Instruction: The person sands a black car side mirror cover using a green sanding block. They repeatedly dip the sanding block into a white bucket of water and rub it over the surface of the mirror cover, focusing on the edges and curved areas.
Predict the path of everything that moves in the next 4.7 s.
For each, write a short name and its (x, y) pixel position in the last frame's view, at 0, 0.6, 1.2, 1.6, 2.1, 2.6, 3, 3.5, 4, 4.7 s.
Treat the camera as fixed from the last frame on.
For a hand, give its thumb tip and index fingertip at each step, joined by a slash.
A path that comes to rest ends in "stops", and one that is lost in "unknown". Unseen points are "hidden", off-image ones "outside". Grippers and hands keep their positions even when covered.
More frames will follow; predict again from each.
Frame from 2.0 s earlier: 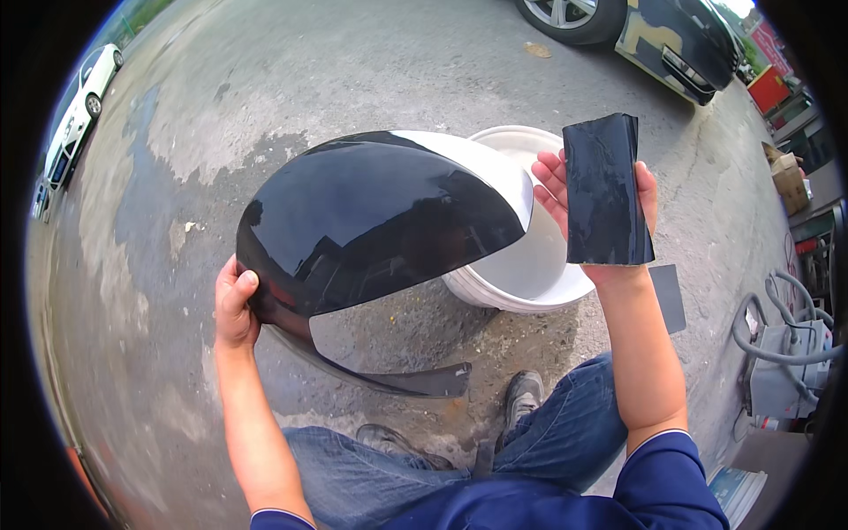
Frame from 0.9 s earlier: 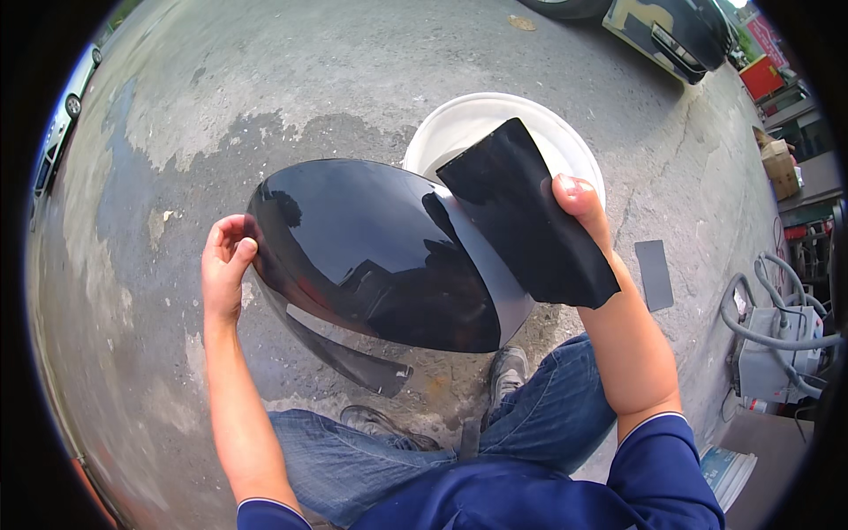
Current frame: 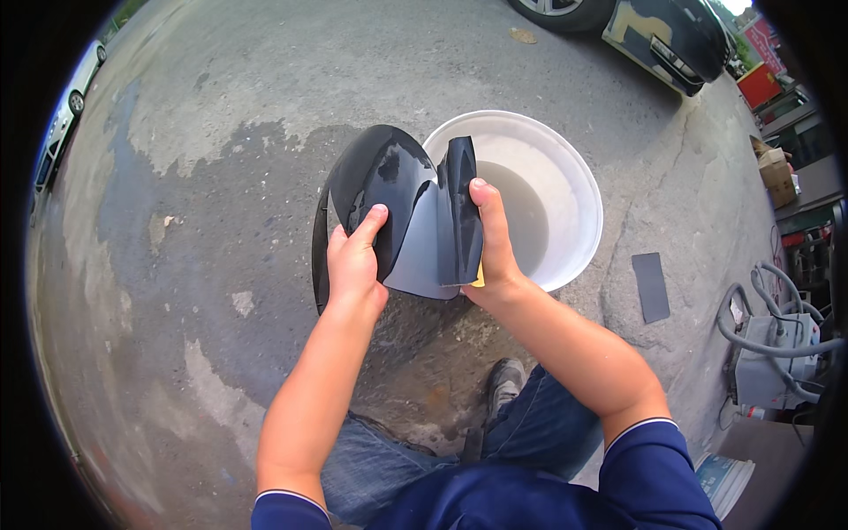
black side mirror cover: (394, 209) (400, 195) (376, 160) (402, 154) (392, 171) (391, 162) (397, 160) (385, 149) stops
green sanding block: hidden hidden (461, 219) (460, 227) (491, 217) (453, 208) (442, 200) (432, 155) (423, 119) (414, 121)
black and yellow sandpaper: (460, 212) (524, 175) (473, 257) (481, 263) (508, 245) (422, 210) (409, 206) (402, 157) (420, 168) (416, 172)
left hand: (375, 201)/(375, 202) (372, 178)/(378, 183) (360, 151)/(357, 157) (392, 147)/(387, 151) (381, 164)/(382, 165) (385, 166)/(384, 166) (389, 169)/(391, 168) (388, 164)/(386, 164) (383, 162)/(384, 165) (381, 158)/(384, 160)
right hand: (481, 174)/(431, 197) (540, 145)/(509, 158) (457, 225)/(472, 209) (459, 240)/(470, 208) (488, 226)/(496, 206) (438, 235)/(447, 183) (428, 222)/(434, 171) (416, 175)/(425, 133) (411, 130)/(426, 96) (406, 134)/(419, 107)

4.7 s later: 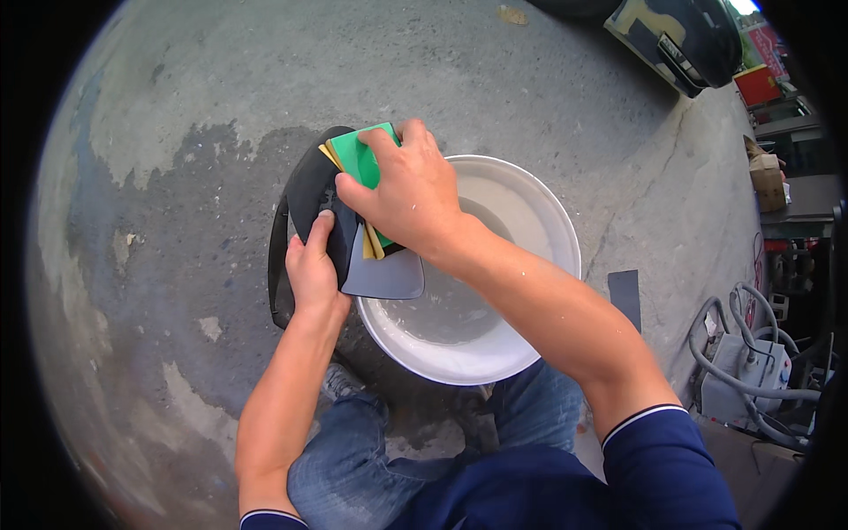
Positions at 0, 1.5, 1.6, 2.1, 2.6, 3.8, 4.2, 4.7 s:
black side mirror cover: (331, 205) (321, 209) (341, 207) (339, 184) (337, 214) (359, 198) (429, 182) (421, 181)
green sanding block: (364, 166) (368, 170) (392, 277) (384, 207) (355, 169) (376, 183) (409, 175) (458, 151)
black and yellow sandpaper: (367, 235) (367, 244) (356, 286) (350, 213) (357, 245) (381, 257) (382, 172) (436, 176)
right hand: (354, 186)/(371, 144) (352, 191)/(371, 143) (376, 302)/(382, 245) (370, 229)/(378, 173) (340, 189)/(361, 152) (360, 216)/(374, 168) (390, 188)/(418, 137) (440, 162)/(462, 118)

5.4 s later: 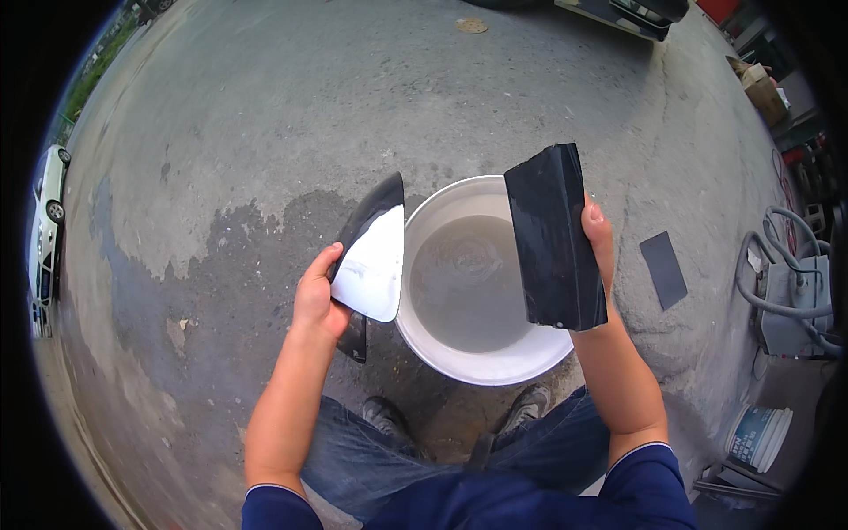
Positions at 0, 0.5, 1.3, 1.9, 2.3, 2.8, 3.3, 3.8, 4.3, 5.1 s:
black side mirror cover: (371, 252) (344, 266) (336, 271) stops
green sanding block: hidden hidden hidden hidden hidden hidden hidden (591, 234) (567, 235) (527, 239)
black and yellow sandpaper: (556, 238) (573, 279) (625, 291) (626, 269) (635, 266) (628, 268) (617, 245) (561, 254) (507, 351) (500, 285)
red and dark green sandpaper: hidden hidden hidden hidden hidden hidden (477, 287) (472, 235) (538, 284) (445, 257)
left hand: (334, 244)/(353, 241) (334, 261)/(332, 259) (309, 258)/(308, 262) (465, 267)/(466, 259) (446, 301)/(444, 294) (435, 329)/(433, 327) (486, 289)/(475, 289) (446, 221)/(453, 221) (509, 320)/(505, 273) (433, 280)/(424, 244)
right hand: (585, 196)/(536, 178) (609, 233)/(558, 231) (656, 256)/(604, 235) (659, 241)/(630, 229) (664, 239)/(643, 233) (659, 239)/(633, 230) (644, 221)/(610, 207) (582, 242)/(565, 219) (513, 285)/(501, 239) (523, 262)/(532, 207)

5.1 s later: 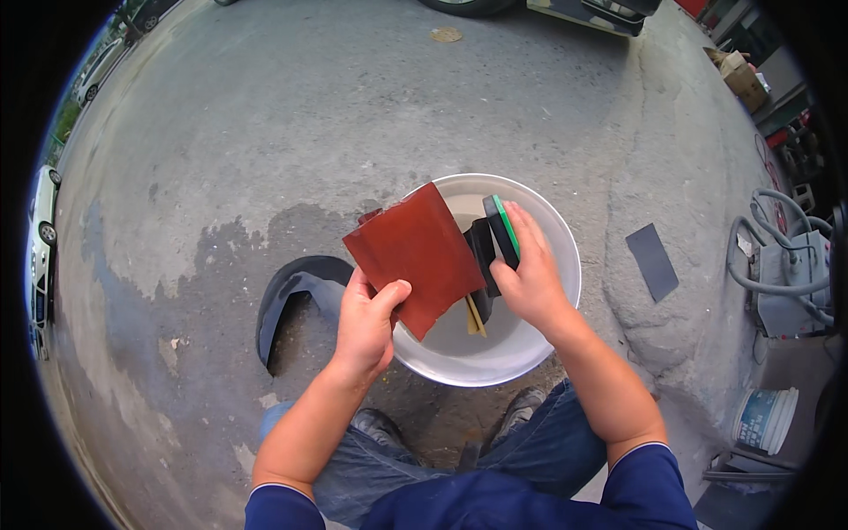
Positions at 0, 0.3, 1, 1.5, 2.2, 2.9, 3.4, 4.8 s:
black side mirror cover: (299, 285) (299, 285) (299, 285) (299, 285) (299, 285) (299, 285) (299, 285) (377, 260)
green sanding block: (501, 236) (491, 276) (459, 293) (497, 275) (457, 275) (450, 279) (498, 301) (462, 260)
black and yellow sandpaper: (477, 285) (435, 284) stops
red and dark green sandpaper: (417, 258) (399, 259) (424, 309) (422, 294) (416, 301) (440, 286) (482, 267) hidden
left hand: (406, 282)/(397, 248) (415, 297)/(411, 261) (425, 301)/(436, 245) (353, 253)/(422, 227) (411, 266)/(436, 233) (425, 276)/(419, 232) (314, 291)/(298, 311) (357, 241)/(369, 246)
right hand: (498, 260)/(503, 204) (488, 258)/(476, 238) (448, 310)/(468, 243) (500, 243)/(468, 246) (432, 314)/(465, 237) (431, 348)/(454, 246) (481, 263)/(468, 229) (461, 280)/(471, 246)

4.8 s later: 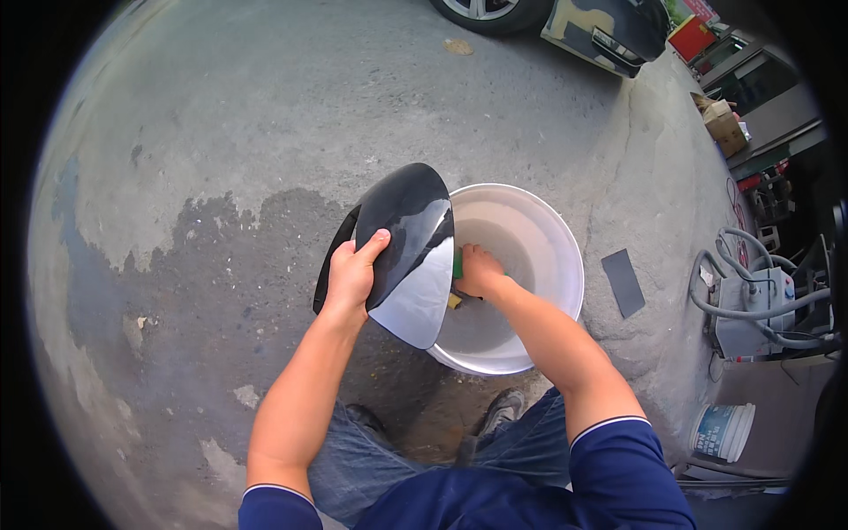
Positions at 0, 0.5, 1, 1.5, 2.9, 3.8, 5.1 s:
black side mirror cover: (401, 252) (406, 231) (418, 223) (417, 209) (411, 214) stops
green sanding block: (458, 264) (521, 251) (452, 240) (423, 272) (421, 278) (435, 247) (423, 238)
red and dark green sandpaper: hidden (493, 252) (427, 248) (400, 264) (396, 273) (411, 258) (402, 251)
left hand: (384, 231)/(393, 238) (390, 215)/(395, 226) (383, 212)/(391, 226) (381, 213)/(392, 227) (380, 214)/(385, 225) (389, 222)/(372, 218) (383, 217)/(369, 214)
right hand: (457, 283)/(468, 251) (505, 277)/(510, 215) (433, 274)/(440, 231) (416, 291)/(420, 251) (416, 285)/(422, 245) (420, 271)/(428, 233) (417, 260)/(425, 225)

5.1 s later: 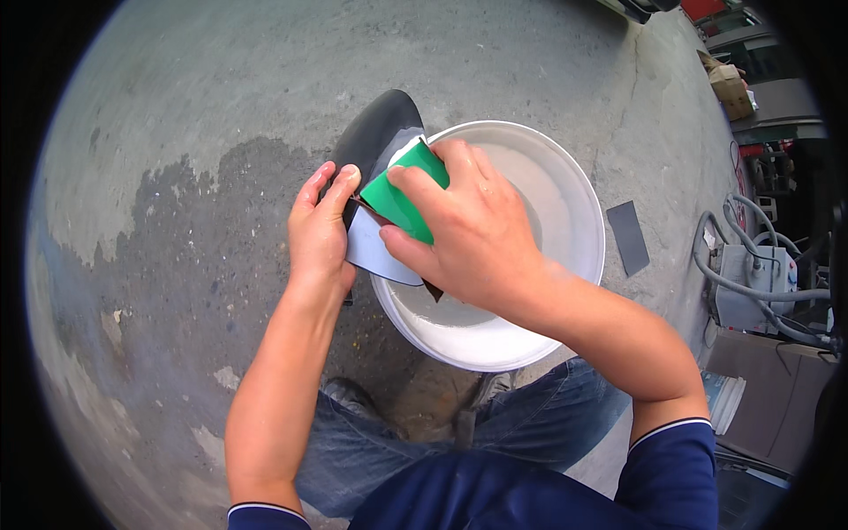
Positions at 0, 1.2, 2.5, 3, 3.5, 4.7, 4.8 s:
black side mirror cover: (378, 166) (391, 178) (391, 177) (369, 238) (392, 179) (382, 191) (387, 170)
green sanding block: (404, 196) (409, 246) (426, 224) (379, 148) (426, 232) (430, 179) (421, 204)
red and dark green sandpaper: (375, 216) (370, 263) (392, 243) (350, 161) (388, 245) (395, 182) (391, 227)
right hand: (397, 226)/(406, 178) (395, 256)/(404, 215) (402, 239)/(404, 190) (378, 200)/(385, 154) (401, 245)/(405, 192) (409, 216)/(418, 174) (410, 221)/(415, 174)

